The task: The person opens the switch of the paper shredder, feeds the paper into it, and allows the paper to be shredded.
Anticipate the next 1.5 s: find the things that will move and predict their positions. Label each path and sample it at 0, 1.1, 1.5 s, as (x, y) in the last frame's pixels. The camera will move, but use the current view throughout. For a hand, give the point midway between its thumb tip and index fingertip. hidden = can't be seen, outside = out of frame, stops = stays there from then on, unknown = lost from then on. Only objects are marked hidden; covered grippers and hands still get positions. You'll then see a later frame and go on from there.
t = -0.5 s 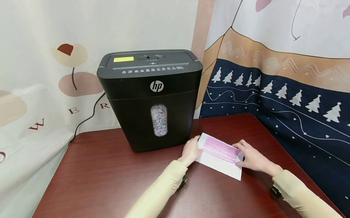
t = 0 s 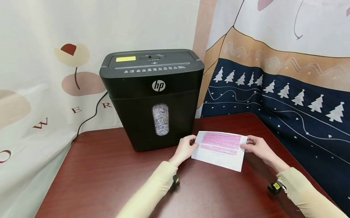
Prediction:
white paper sheet with pink highlighted text: (220, 150) (200, 104) (181, 89)
left hand: (194, 143) (160, 119) (135, 102)
right hand: (235, 143) (223, 105) (214, 84)

